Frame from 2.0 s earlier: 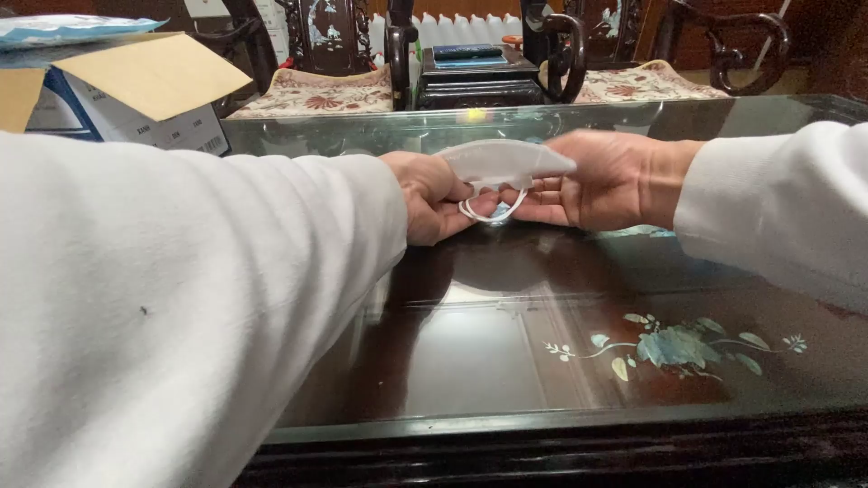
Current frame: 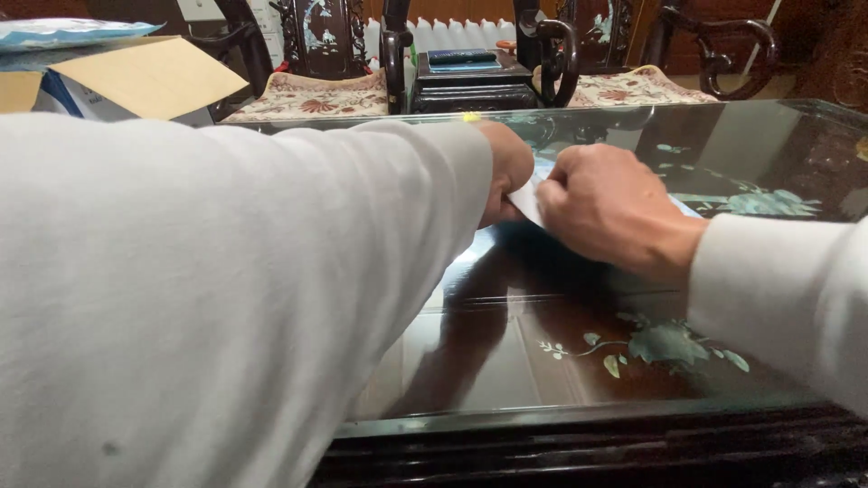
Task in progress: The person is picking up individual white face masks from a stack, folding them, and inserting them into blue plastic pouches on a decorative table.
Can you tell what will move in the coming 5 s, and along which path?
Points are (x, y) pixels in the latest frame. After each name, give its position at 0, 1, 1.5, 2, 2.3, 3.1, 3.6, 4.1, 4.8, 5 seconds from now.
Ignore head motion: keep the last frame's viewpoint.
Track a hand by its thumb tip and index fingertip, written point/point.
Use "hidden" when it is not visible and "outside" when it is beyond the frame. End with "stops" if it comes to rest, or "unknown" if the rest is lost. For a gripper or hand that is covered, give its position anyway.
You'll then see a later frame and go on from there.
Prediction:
blue and white iMask pouch: (604, 201) (580, 215) (583, 212) (582, 219) (600, 204) (671, 193) stops
white face mask: hidden hidden hidden hidden hidden (161, 211) (344, 63) (463, 139) (488, 164) (488, 167)
left hand: (513, 213)/(496, 198) (535, 212)/(524, 186) (514, 231)/(514, 217) (526, 185)/(510, 196) (393, 152)/(364, 166) (156, 234)/(102, 222) (305, 83)/(308, 92) (426, 163)/(429, 161) (487, 174)/(483, 190) (481, 178)/(483, 193)
right hand: (557, 179)/(549, 207) (572, 180)/(566, 157) (559, 186)/(549, 165) (541, 200)/(521, 182) (589, 196)/(595, 213) (665, 184)/(663, 176) (664, 185)/(663, 176) (647, 162)/(682, 131) (493, 173)/(489, 180) (494, 177)/(497, 182)

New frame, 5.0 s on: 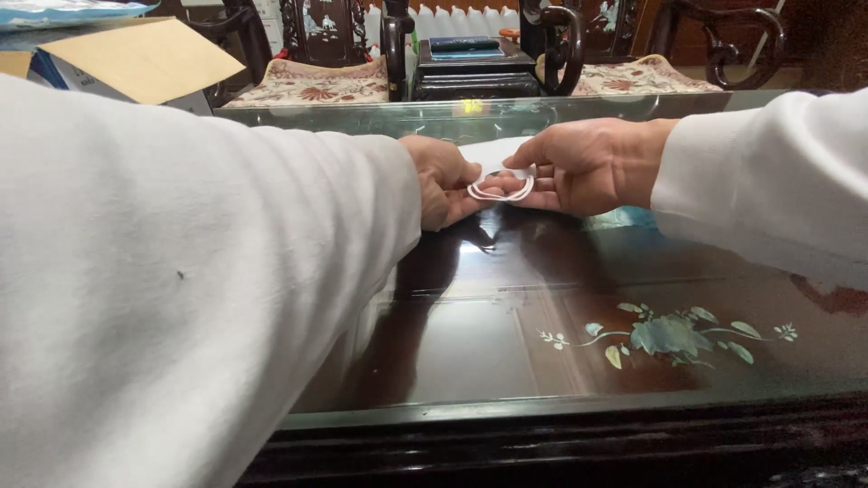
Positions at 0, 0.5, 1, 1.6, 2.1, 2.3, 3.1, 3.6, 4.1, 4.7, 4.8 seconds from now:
blue and white iMask pouch: (683, 183) (683, 183) (683, 183) (683, 183) (683, 183) (683, 183) (629, 170) (597, 176) (554, 188) stops
white face mask: (494, 155) (493, 162) (485, 143) (504, 143) (502, 180) (497, 179) (544, 156) (539, 181) hidden hidden hidden
left hand: (487, 166)/(488, 182) (483, 171)/(484, 184) (484, 175)/(489, 184) (477, 173)/(481, 179) (486, 159)/(488, 155) (478, 177)/(475, 166) (520, 146)/(517, 141) (536, 153)/(517, 167) (523, 149)/(506, 167) (531, 177)/(509, 175) (528, 178)/(502, 177)
right hand: (500, 165)/(503, 171) (504, 164)/(510, 169) (510, 170)/(509, 167) (523, 148)/(513, 165) (507, 168)/(517, 159) (569, 128)/(578, 129) (610, 150)/(617, 173) (560, 158)/(553, 170) (538, 153)/(548, 183) (550, 153)/(538, 162) (551, 153)/(539, 157)

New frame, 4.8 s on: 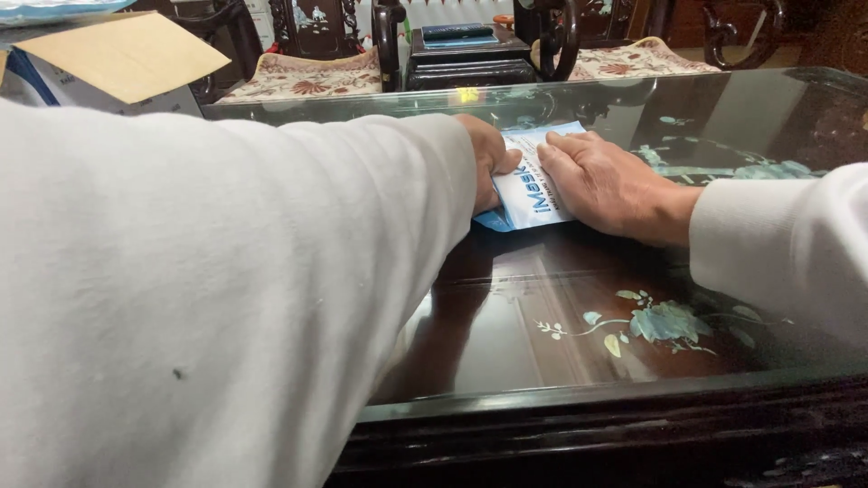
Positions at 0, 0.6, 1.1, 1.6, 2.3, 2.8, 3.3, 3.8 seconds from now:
blue and white iMask pouch: (549, 176) (547, 181) (548, 182) (588, 168) (707, 156) stops
white face mask: hidden hidden hidden hidden hidden hidden (161, 199) (240, 38)
left hand: (519, 165)/(494, 165) (497, 197)/(482, 178) (481, 199)/(463, 186) (407, 210)/(440, 188) (226, 152)/(220, 148) (188, 198)/(159, 216) (155, 215)/(95, 215) (221, 70)/(223, 60)
right hand: (542, 139)/(530, 143) (526, 150)/(514, 141) (515, 166)/(504, 159) (572, 156)/(600, 186) (695, 143)/(711, 177) (695, 144)/(707, 178) (698, 144)/(718, 179) (697, 144)/(710, 178)

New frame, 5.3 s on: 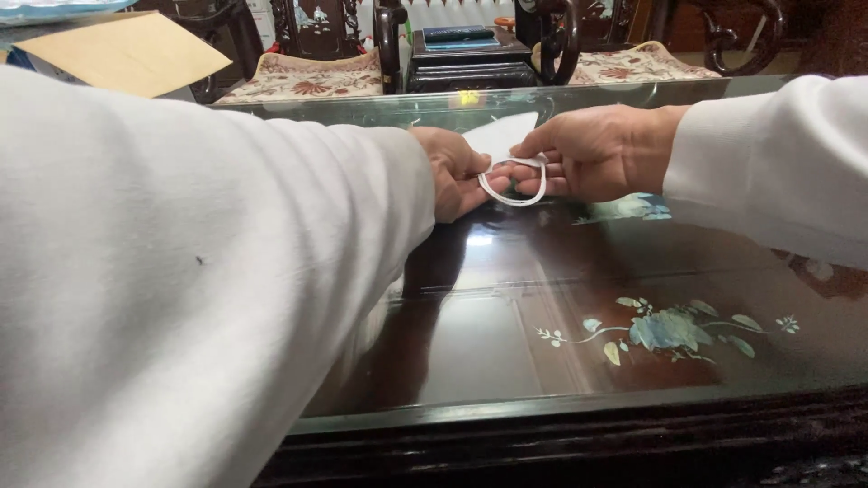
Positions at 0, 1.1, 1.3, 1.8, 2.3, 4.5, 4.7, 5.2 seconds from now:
blue and white iMask pouch: hidden hidden hidden hidden (700, 162) (572, 179) stops
white face mask: (499, 140) (512, 122) (507, 123) (512, 173) (507, 163) hidden hidden hidden
left hand: (488, 160)/(490, 170) (480, 167)/(487, 162) (473, 160)/(481, 166) (495, 139)/(491, 139) (490, 157)/(485, 152) (526, 197)/(525, 161) (544, 181)/(522, 168) (505, 197)/(501, 183)
right hand: (507, 152)/(511, 157) (556, 137)/(530, 151) (526, 142)/(519, 149) (517, 152)/(520, 142) (650, 154)/(680, 152) (562, 142)/(558, 147) (567, 136)/(557, 133) (566, 143)/(553, 139)

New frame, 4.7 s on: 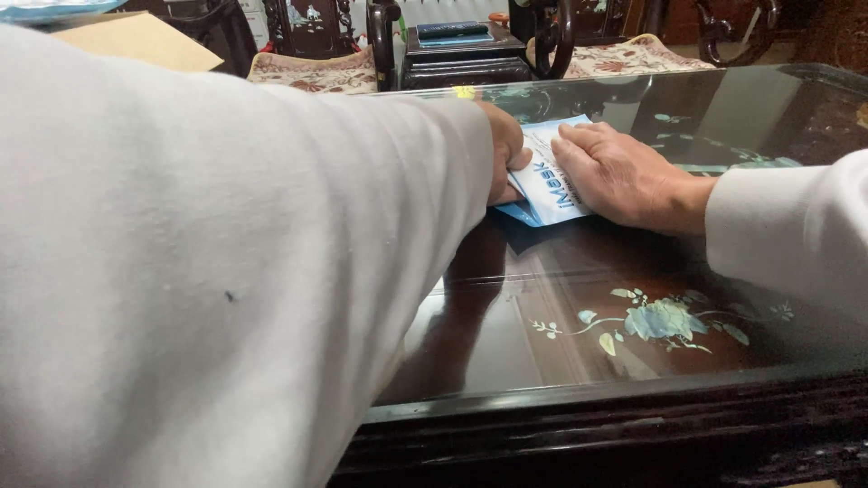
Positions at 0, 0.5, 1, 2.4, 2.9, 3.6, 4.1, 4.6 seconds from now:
blue and white iMask pouch: (563, 171) (565, 174) (562, 171) (700, 154) stops
white face mask: hidden hidden hidden hidden hidden (146, 204) (143, 205) (372, 52)
left hand: (533, 175)/(512, 163) (496, 192)/(492, 178) (514, 182)/(491, 167) (445, 163)/(434, 160) (429, 160)/(422, 157) (143, 187)/(61, 202) (152, 227)/(91, 211) (334, 66)/(332, 71)
right hand: (554, 130)/(546, 128) (554, 137)/(542, 133) (549, 139)/(535, 136) (717, 34)/(742, 24) unknown

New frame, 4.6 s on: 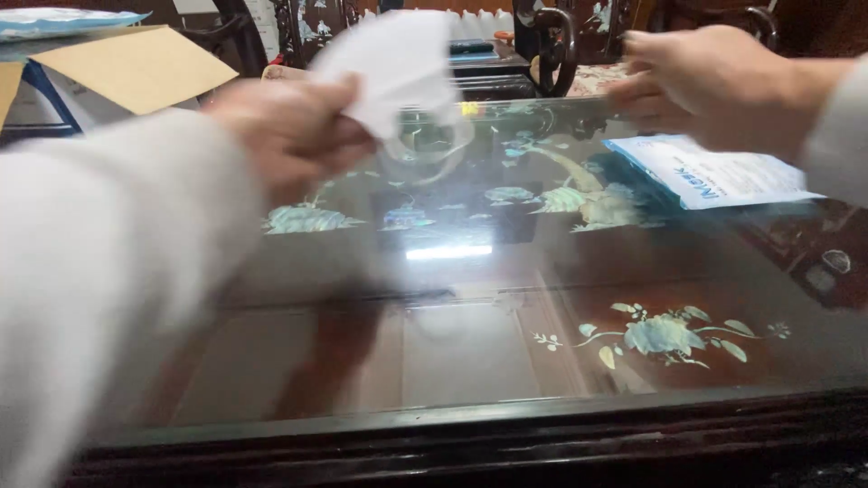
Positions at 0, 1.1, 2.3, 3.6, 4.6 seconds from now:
blue and white iMask pouch: (709, 172) (709, 172) (709, 172) (614, 162) (578, 197)
white face mask: (389, 68) (495, 151) (498, 180) (548, 170) hidden
left hand: (354, 80)/(351, 85) (483, 178)/(487, 189) (476, 185)/(484, 172) (528, 169)/(544, 169) (511, 221)/(528, 182)
right hand: (631, 36)/(609, 86) (506, 180)/(511, 177) (597, 122)/(603, 107) (606, 134)/(606, 158) (562, 140)/(576, 152)

